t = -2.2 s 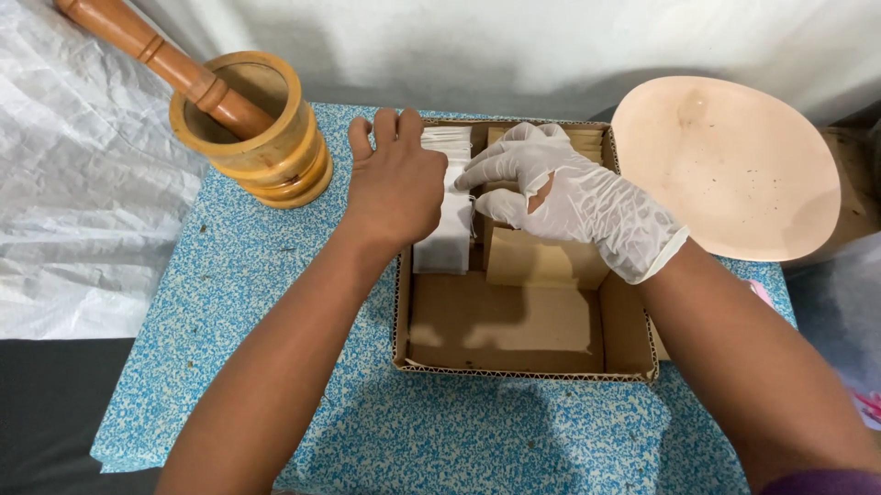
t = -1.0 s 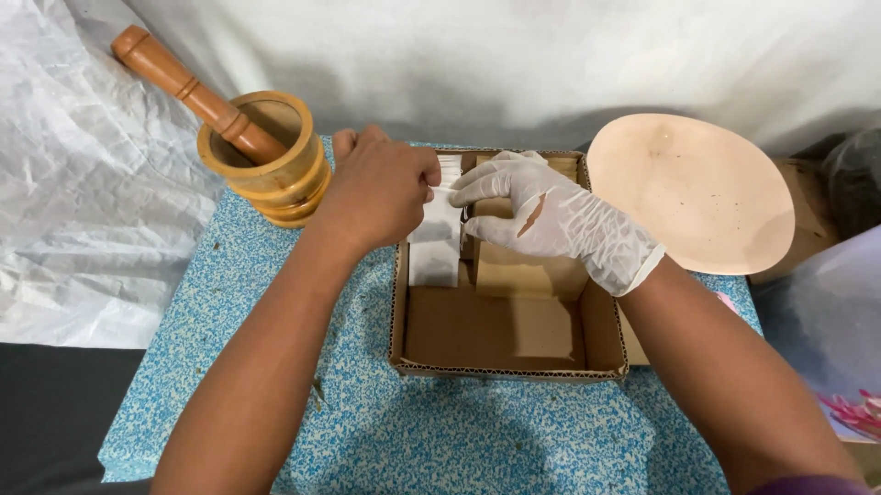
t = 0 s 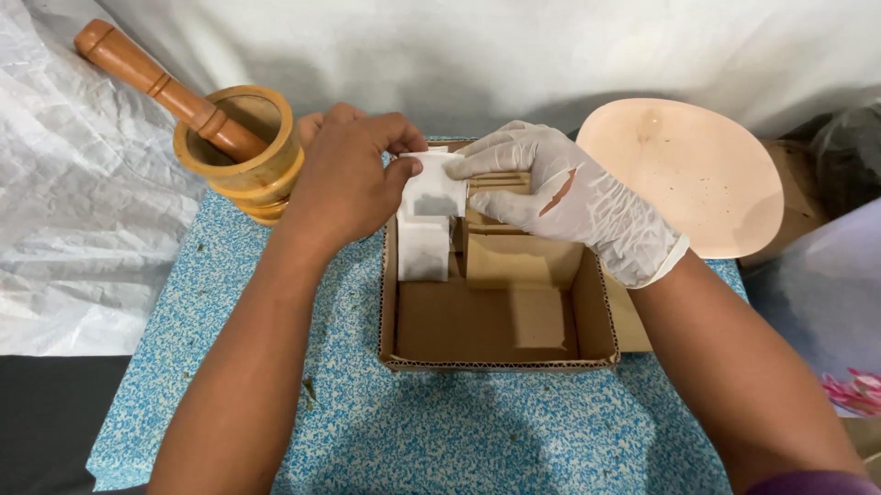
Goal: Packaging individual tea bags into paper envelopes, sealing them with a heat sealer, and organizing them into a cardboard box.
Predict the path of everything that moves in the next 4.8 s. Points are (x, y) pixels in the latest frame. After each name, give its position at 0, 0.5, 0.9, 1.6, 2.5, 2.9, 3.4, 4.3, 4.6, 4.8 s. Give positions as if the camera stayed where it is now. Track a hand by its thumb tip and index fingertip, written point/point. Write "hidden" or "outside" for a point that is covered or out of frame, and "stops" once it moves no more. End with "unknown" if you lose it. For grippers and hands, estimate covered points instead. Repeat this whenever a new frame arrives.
white tea bag: (435, 186) (508, 226) (509, 260) (517, 264) (520, 283) (523, 284) (523, 281) (526, 281) (534, 275) (534, 275)
left hand: (413, 167)/(417, 158) (479, 208)/(481, 201) (499, 246)/(499, 233) (491, 244)/(490, 238) (482, 263)/(486, 245) (494, 260)/(497, 243) (506, 261)/(491, 243) (503, 269)/(497, 248) (586, 288)/(600, 233) (680, 326)/(708, 266)
right hand: (473, 199)/(452, 173) (534, 212)/(523, 206) (537, 253)/(529, 254) (534, 247)/(537, 254) (534, 264)/(539, 252) (549, 268)/(549, 254) (526, 262)/(526, 245) (537, 272)/(537, 251) (632, 273)/(628, 242) (702, 319)/(722, 280)

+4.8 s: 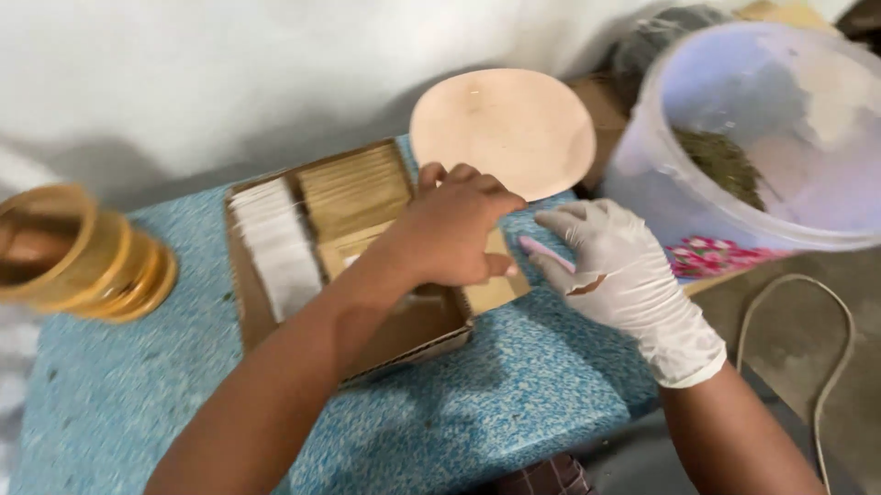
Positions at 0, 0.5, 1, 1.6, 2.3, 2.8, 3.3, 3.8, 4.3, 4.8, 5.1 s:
white tea bag: (354, 261) (354, 261) (354, 261) (354, 261) (360, 273) (317, 255) (317, 245) (317, 234) (327, 244) (327, 246) (326, 254)
pink heat sealer: (553, 257) (617, 241) (447, 200) (343, 241) (350, 233) (314, 227) stops
left hand: (514, 272)/(520, 212) (555, 288)/(582, 211) (395, 262)/(379, 172) (353, 280)/(335, 245) (343, 263)/(340, 252) (302, 229)/(292, 216) (297, 235)/(265, 211) (303, 232)/(305, 237) (311, 234)/(307, 242) (314, 239)/(307, 246) (326, 248)/(310, 241)
right hand: (533, 258)/(536, 219) (587, 274)/(601, 229) (462, 226)/(467, 163) (381, 253)/(370, 196) (380, 244)/(370, 194) (364, 223)/(352, 179) (356, 231)/(349, 191) (359, 224)/(354, 183) (359, 227)/(350, 182) (358, 230)/(351, 187) (355, 236)/(345, 192)

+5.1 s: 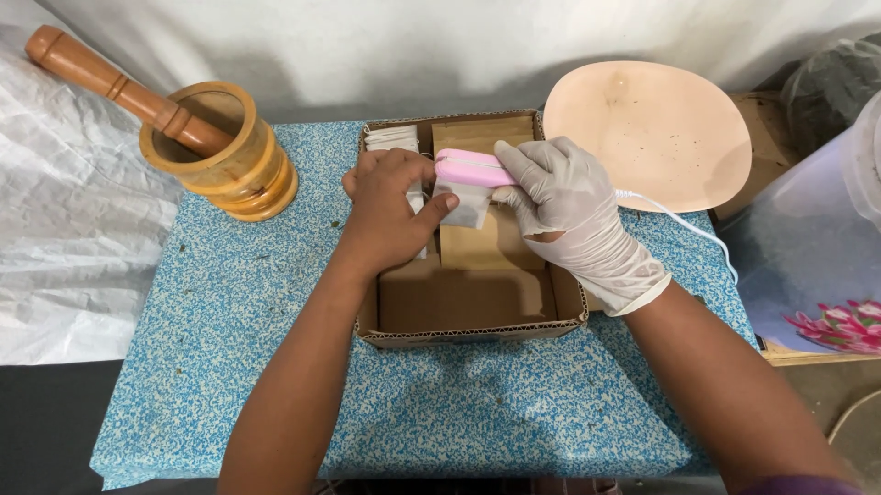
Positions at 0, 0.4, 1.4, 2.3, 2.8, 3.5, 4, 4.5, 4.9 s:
white tea bag: (464, 202) (459, 210) (459, 218) (446, 206) stops
pink heat sealer: (498, 170) (493, 177) (489, 186) (491, 170) stops
left hand: (455, 198)/(440, 187) (462, 196)/(453, 160) (469, 206)/(455, 181) (452, 185)/(438, 171) (447, 181)/(438, 171) (442, 181)/(435, 163) (440, 180)/(435, 165) (440, 182)/(438, 173) (442, 179)/(439, 172)
right hand: (489, 193)/(494, 148) (487, 201)/(482, 152) (489, 208)/(480, 163) (483, 189)/(496, 136) (485, 183)/(501, 128) (487, 182)/(506, 129) (483, 187)/(511, 116) (487, 181)/(509, 148) (486, 186)/(496, 132)

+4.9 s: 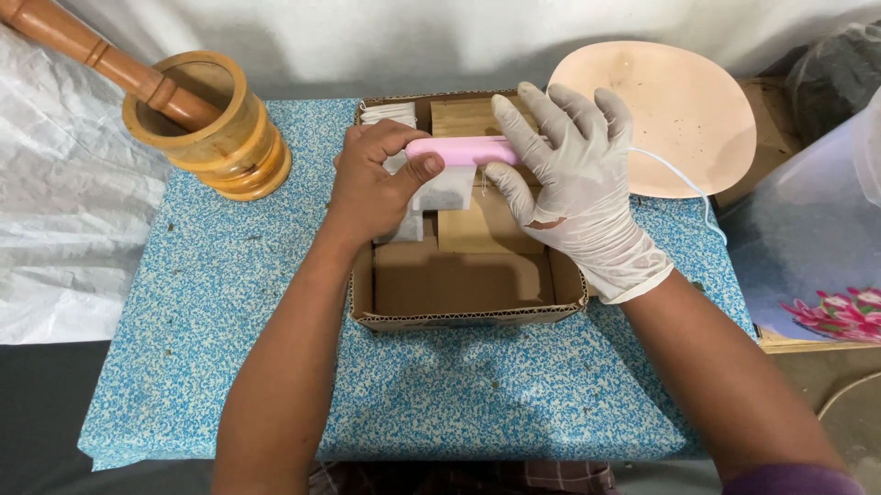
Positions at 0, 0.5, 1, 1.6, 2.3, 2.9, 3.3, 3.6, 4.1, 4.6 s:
right hand: (488, 164)/(501, 107) (486, 166)/(487, 109) (491, 164)/(489, 118) (496, 163)/(493, 122) (493, 161)/(498, 133) (496, 163)/(502, 136) (486, 169)/(487, 118) (485, 184)/(490, 121) (484, 172)/(493, 123) (484, 175)/(495, 118)

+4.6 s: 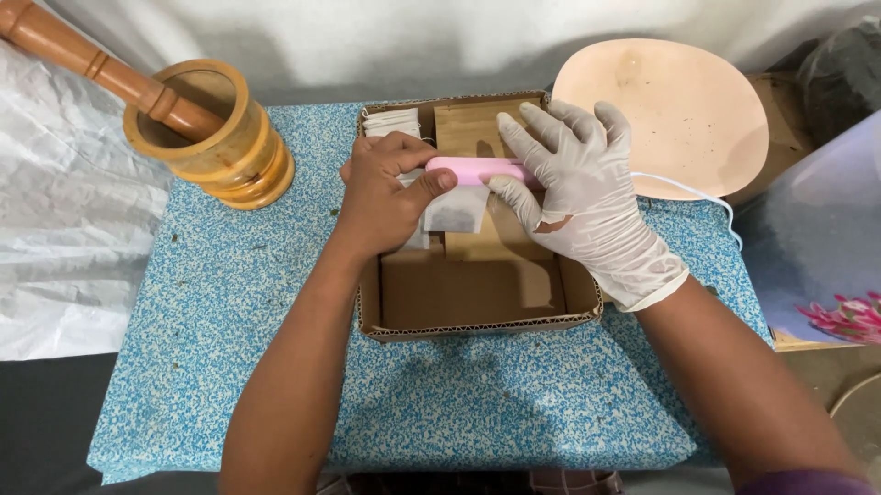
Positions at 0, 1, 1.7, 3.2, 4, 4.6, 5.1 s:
white tea bag: (456, 206) (457, 208) (455, 210) (462, 211) (462, 211) (484, 224) (496, 264)
pink heat sealer: (501, 170) (501, 173) (501, 171) (496, 172) (497, 173) (510, 186) (521, 186)
left hand: (455, 175)/(450, 163) (456, 175)/(451, 161) (456, 171)/(454, 160) (456, 171)/(458, 169) (458, 172)/(459, 166) (473, 196)/(473, 189) (478, 201)/(472, 172)
right hand: (492, 183)/(503, 125) (494, 181)/(504, 149) (490, 184)/(498, 130) (493, 182)/(484, 129) (494, 184)/(485, 130) (520, 182)/(520, 170) (535, 198)/(533, 178)

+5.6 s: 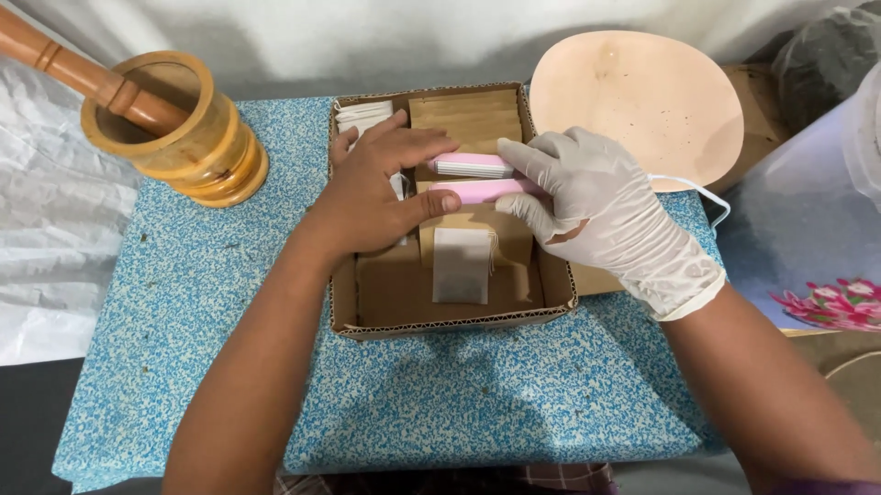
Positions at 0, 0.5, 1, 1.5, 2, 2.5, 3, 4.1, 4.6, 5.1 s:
white tea bag: (461, 265) (461, 265) (461, 265) (461, 265) (461, 265) (461, 265) (461, 265) (462, 248) (465, 230) (460, 219)
pink heat sealer: (507, 177) (596, 184) (707, 238) (699, 276) (706, 270) (691, 262) stops
left hand: (459, 204)/(456, 148) (527, 211)/(539, 142) (622, 225)/(638, 205) (641, 263)/(657, 235) (649, 259)/(659, 230) (614, 229)/(623, 192) (442, 234)/(436, 207) (460, 265)/(446, 156) (455, 233)/(427, 152) (446, 247)/(415, 144)
right hand: (501, 196)/(502, 147) (578, 208)/(590, 153) (665, 258)/(707, 232) (651, 297)/(702, 263) (665, 281)/(713, 240) (654, 238)/(692, 197) (502, 224)/(500, 196) (477, 221)/(491, 213) (485, 205)/(488, 196) (476, 198)/(469, 166)

